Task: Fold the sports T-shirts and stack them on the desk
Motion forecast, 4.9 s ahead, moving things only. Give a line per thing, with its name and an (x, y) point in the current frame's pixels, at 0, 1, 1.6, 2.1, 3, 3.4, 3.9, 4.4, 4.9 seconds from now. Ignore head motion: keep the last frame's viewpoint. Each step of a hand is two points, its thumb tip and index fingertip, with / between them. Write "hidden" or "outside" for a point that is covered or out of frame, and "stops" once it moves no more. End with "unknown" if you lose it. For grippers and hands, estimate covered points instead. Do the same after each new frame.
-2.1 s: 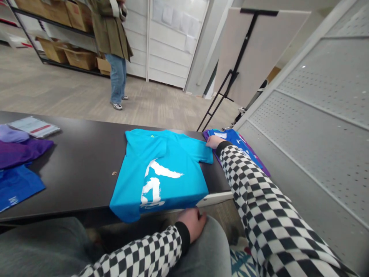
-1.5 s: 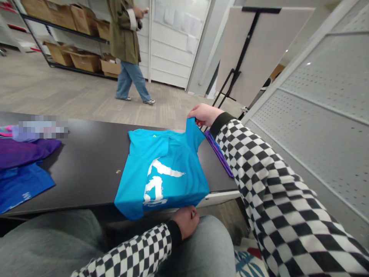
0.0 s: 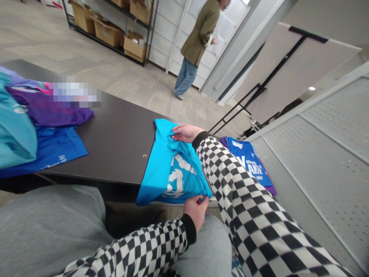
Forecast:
bright cyan T-shirt with white print: (174, 165) (173, 168) (175, 165) (174, 170) (174, 166) (170, 168) (174, 165) (173, 157) (175, 167)
left hand: (207, 197)/(207, 204) (202, 202)/(199, 211) (194, 211)/(195, 216) (187, 218)/(185, 216) (193, 200)/(189, 207) (188, 208)/(183, 209) (194, 192)/(187, 193) (167, 167)/(171, 162) (165, 144)/(166, 143)
right hand: (173, 133)/(172, 129) (168, 131)/(172, 129) (186, 111)/(190, 112) (165, 122)/(164, 123) (191, 131)/(189, 132) (189, 130)/(189, 132) (195, 132)/(194, 130) (194, 134)/(192, 130) (189, 138)/(189, 138)

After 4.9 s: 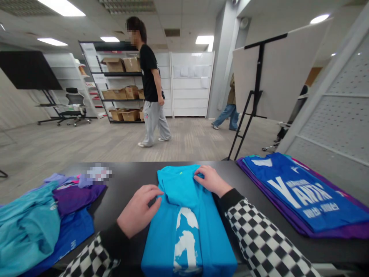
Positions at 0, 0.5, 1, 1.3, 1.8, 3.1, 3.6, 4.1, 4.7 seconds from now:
bright cyan T-shirt with white print: (186, 222) (183, 219) (182, 215) (177, 215) (173, 213) (173, 213) (173, 213) (173, 213) (173, 218)
left hand: (162, 198)/(166, 195) (166, 180)/(169, 173) (171, 188)/(172, 175) (167, 181)/(168, 171) (153, 199)/(160, 189) outside/(137, 268) outside/(136, 270) outside outside
right hand: (195, 177)/(195, 177) (194, 178)/(192, 174) (187, 180)/(187, 171) (181, 173)/(183, 165) (192, 189)/(187, 181) unknown

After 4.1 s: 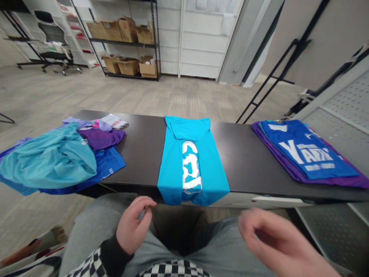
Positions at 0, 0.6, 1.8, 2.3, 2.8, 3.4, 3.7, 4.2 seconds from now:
bright cyan T-shirt with white print: (190, 159) (190, 164) (190, 200) (190, 204) (189, 178) (189, 151) (189, 152) (189, 145)
left hand: (147, 208)/(154, 205) (171, 206)/(170, 204) (133, 264)/(149, 252) outside (136, 212)/(155, 208) (171, 124)/(169, 122) (169, 120)/(166, 123) (167, 138)/(172, 126)
right hand: (238, 223)/(237, 223) (208, 208)/(207, 205) outside/(229, 274) outside (253, 207)/(242, 197) (206, 125)/(207, 126) (210, 123)/(210, 127) (213, 137)/(211, 128)

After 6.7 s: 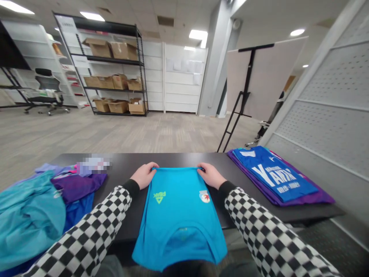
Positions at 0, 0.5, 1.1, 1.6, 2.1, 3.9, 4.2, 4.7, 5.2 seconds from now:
bright cyan T-shirt with white print: (180, 212) (178, 196) (189, 187) (212, 189) (216, 182) (263, 139) (270, 135) (268, 169) (270, 173)
left hand: (157, 170)/(159, 169) (158, 154)/(155, 152) (150, 153)/(151, 149) (149, 155)/(149, 150) (147, 159)/(145, 151) (273, 111)/(259, 114) (279, 152)/(278, 153) (282, 194)/(283, 197) (294, 215)/(286, 217)
right hand: (198, 170)/(196, 170) (190, 158)/(186, 154) (181, 167)/(184, 158) (219, 180)/(214, 171) (227, 193)/(230, 179) (323, 110)/(320, 113) (328, 141)/(326, 140) (326, 191)/(318, 186) (316, 179)/(311, 171)

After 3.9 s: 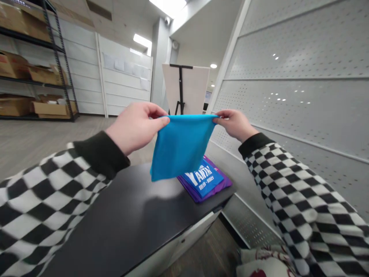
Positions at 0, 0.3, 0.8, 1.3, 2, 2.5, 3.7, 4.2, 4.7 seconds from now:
bright cyan T-shirt with white print: (182, 146) (192, 142) (196, 170) (198, 173) (199, 173) (176, 175) stops
light turquoise T-shirt: hidden hidden hidden hidden hidden hidden hidden (63, 236) (87, 208)
left hand: (169, 123)/(163, 125) (192, 157)/(193, 158) (201, 191)/(204, 193) (208, 208)/(205, 211) (150, 199)/(152, 203) outside unknown
right hand: (212, 122)/(213, 124) (223, 143)/(222, 143) (227, 178)/(224, 175) (221, 172)/(219, 166) (187, 168)/(194, 161) (115, 184)/(118, 172) (122, 175)/(122, 170) (102, 190)/(101, 185) unknown

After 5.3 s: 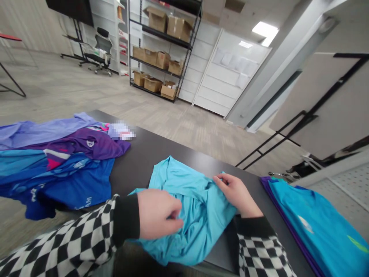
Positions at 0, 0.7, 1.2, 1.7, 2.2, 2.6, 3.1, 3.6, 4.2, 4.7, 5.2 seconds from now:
light turquoise T-shirt: (187, 212) (172, 197) (186, 195) (197, 183) (201, 182) (203, 185) (213, 179) (206, 204) (195, 210) (189, 209) (193, 210)
left hand: (177, 229)/(170, 226) (165, 173)/(162, 170) (169, 179)/(169, 173) (162, 160)/(171, 156) (179, 190)/(185, 193) (189, 188)/(181, 188) (194, 178)/(188, 173) (152, 215)/(147, 221) (151, 172)/(154, 168) (140, 159)/(136, 157) (179, 160)/(178, 154)
right hand: (214, 177)/(213, 181) (190, 179)/(185, 169) (212, 177)/(216, 180) (247, 180)/(246, 176) (227, 182)/(228, 171) (225, 176)/(225, 180) unknown

